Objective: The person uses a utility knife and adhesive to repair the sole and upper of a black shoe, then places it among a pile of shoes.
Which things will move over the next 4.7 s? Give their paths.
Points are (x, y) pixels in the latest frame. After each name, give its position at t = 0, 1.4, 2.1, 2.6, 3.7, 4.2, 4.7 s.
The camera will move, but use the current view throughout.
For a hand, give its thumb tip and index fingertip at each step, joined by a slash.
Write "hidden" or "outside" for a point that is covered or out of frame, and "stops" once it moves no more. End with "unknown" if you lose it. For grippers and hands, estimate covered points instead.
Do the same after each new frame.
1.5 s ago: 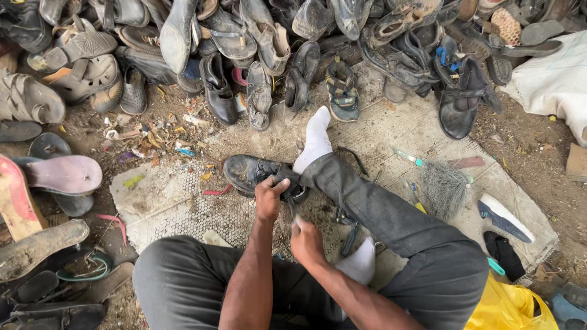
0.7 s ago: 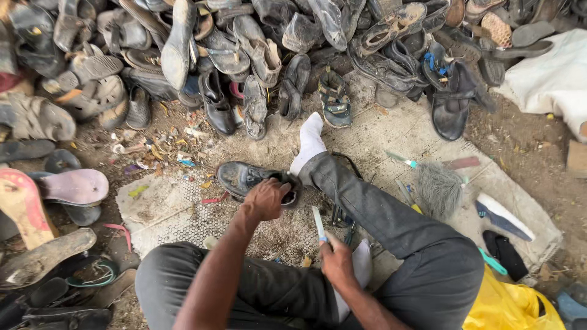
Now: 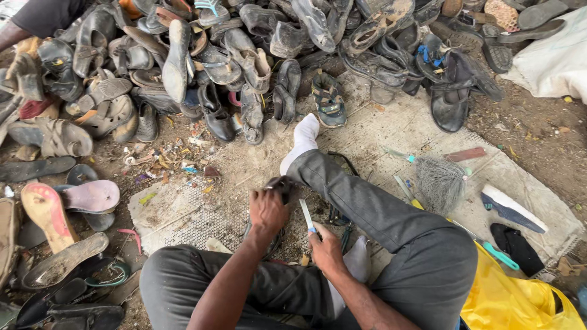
utility knife with blue handle: (309, 221) (292, 217) (279, 269) (286, 271) (313, 231) (310, 245) (307, 247)
black lace-up shoe (upper): (272, 209) (270, 209) (266, 209) (274, 209) (277, 195) (286, 195) (286, 199)
left hand: (289, 204)/(276, 192) (278, 199)/(276, 202) (261, 192)/(263, 191) (279, 233)/(254, 202) (299, 208)/(263, 196) (295, 210)/(271, 196) (285, 208)/(268, 195)
right hand: (309, 234)/(308, 223) (290, 218)/(290, 212) (286, 280)/(279, 268) (288, 277)/(283, 261) (313, 233)/(312, 223) (314, 255)/(316, 252) (306, 247)/(307, 243)

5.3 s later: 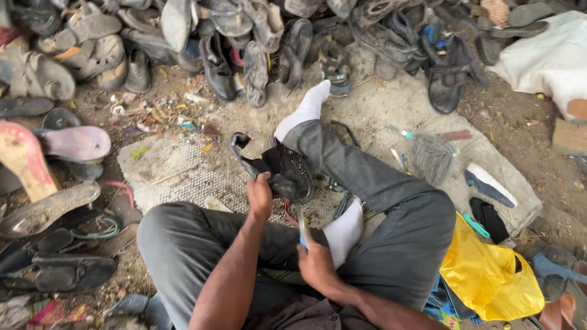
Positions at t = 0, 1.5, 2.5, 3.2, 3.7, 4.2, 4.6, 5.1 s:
utility knife with blue handle: (303, 231) (273, 156) (294, 203) (281, 205) (320, 231) (312, 192) (302, 192) (304, 187)
black lace-up shoe (upper): (271, 171) (242, 178) (235, 191) (243, 190) (223, 188) (225, 166) (186, 145) (151, 145)
left hand: (265, 171)/(269, 173) (261, 159)/(253, 166) (248, 168)/(244, 173) (254, 178)/(248, 190) (192, 163)/(193, 173) (207, 146)/(208, 163) (171, 140)/(164, 143) (154, 159)/(156, 167)
right hand: (300, 247)/(304, 220) (287, 164)/(279, 155) (301, 209)/(292, 194) (290, 214)/(295, 212) (330, 239)/(318, 225) (316, 205)/(320, 194) (309, 206)/(311, 195) (309, 200)/(312, 191)

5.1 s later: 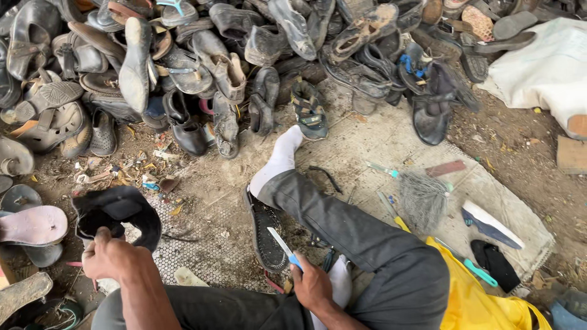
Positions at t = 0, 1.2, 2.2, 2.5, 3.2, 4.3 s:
utility knife with blue handle: (286, 249) (317, 250) (281, 94) (257, 187) (284, 282) (281, 255)
black shoe sole: (268, 231) (274, 264) hidden hidden hidden hidden
dusty dark strap shoe: (263, 100) (263, 100) (264, 110) (231, 200) (243, 233) (241, 235)
left hand: (122, 232)/(127, 238) (195, 253)/(200, 245) (225, 233)/(228, 235) (197, 224)/(188, 221) (234, 248)/(230, 230) (247, 250)/(235, 225)
right hand: (292, 266)/(296, 252) (299, 281)/(307, 280) (265, 111)/(271, 112) (235, 201)/(243, 207) (297, 296)/(291, 303) (289, 268)/(287, 275)

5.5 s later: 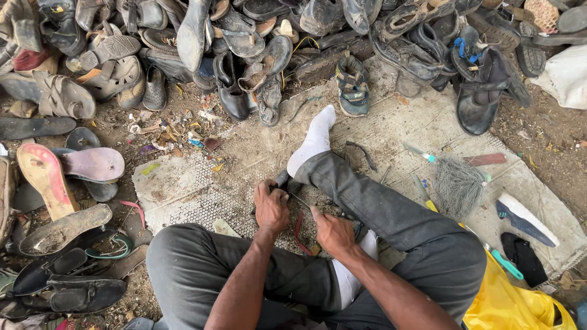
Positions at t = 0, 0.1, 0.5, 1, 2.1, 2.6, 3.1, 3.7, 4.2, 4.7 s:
utility knife with blue handle: (305, 204) (300, 199) (299, 213) (295, 216) (297, 241) (306, 242) (309, 228) (317, 233) (322, 249) (327, 251)
dusty dark strap shoe: (281, 190) (281, 190) (284, 193) (281, 190) (287, 205) (288, 208) (296, 202) (306, 204) (311, 205) (320, 210)
left hand: (286, 196)/(284, 197) (286, 196)/(284, 197) (286, 196)/(284, 194) (285, 194)/(283, 193) (292, 200)/(290, 196) (286, 222)/(283, 218) (306, 212)/(296, 216) (317, 207)/(309, 217) (322, 205)/(316, 219) (322, 194)/(326, 198)
right hand: (321, 221)/(313, 203) (313, 215)/(308, 199) (304, 223)/(303, 211) (303, 228)/(300, 221) (305, 255)/(302, 240) (311, 253)/(308, 236) (308, 234)/(307, 236) (319, 244)/(321, 234) (326, 261)/(327, 246) (324, 261)/(326, 252)

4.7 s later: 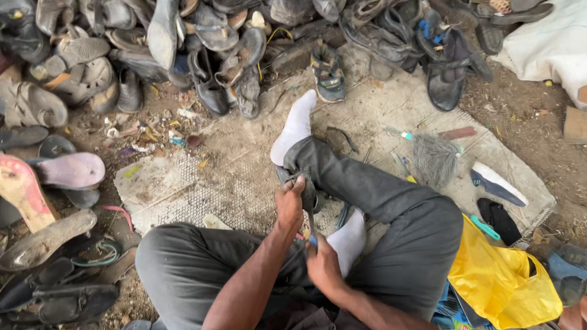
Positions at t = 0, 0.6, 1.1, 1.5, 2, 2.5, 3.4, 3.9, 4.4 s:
utility knife with blue handle: (312, 229) (309, 225) (307, 212) (310, 208) (288, 179) (290, 187) (287, 195) (290, 202) (293, 224)
dusty dark strap shoe: (301, 192) (303, 191) (306, 186) (288, 182) (266, 190) (270, 186) (272, 186) (269, 179) (266, 184)
left hand: (302, 176)/(306, 179) (302, 172)/(306, 174) (307, 188)/(307, 182) (299, 198)/(297, 196) (278, 174)/(273, 176) (275, 172)/(274, 176) (269, 173)/(264, 183) (267, 166)/(263, 178) (256, 163)/(258, 171)
right hand: (309, 239)/(311, 231) (304, 233)/(309, 224) (302, 213)/(304, 211) (310, 212)/(312, 207) (288, 184)/(288, 181) (288, 194)/(292, 188) (288, 205)/(288, 198) (291, 212)/(292, 208) (296, 237)/(297, 229)

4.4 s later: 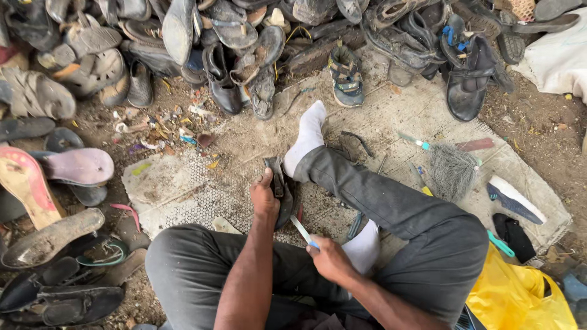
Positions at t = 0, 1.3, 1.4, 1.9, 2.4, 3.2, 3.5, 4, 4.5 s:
utility knife with blue handle: (305, 234) (322, 228) (324, 229) (320, 227) (320, 231) (311, 213) (287, 194) (301, 219) (305, 230)
dusty dark strap shoe: (279, 192) (285, 193) (287, 193) (290, 193) (293, 194) (269, 206) (271, 198) (267, 207) (263, 215)
left hand: (270, 169)/(271, 178) (310, 202)/(300, 210) (312, 203)/(302, 212) (314, 204)/(306, 216) (312, 201)/(313, 210) (277, 214)/(280, 219) (293, 209)/(288, 213) (284, 218)/(278, 225) (285, 221)/(279, 230)
right hand: (307, 248)/(308, 239) (328, 243)/(322, 231) (328, 241)/(325, 229) (319, 232)/(320, 234) (318, 244)/(317, 241) (322, 228)/(319, 210) (304, 206)/(294, 192) (317, 228)/(307, 215) (322, 237)/(312, 227)

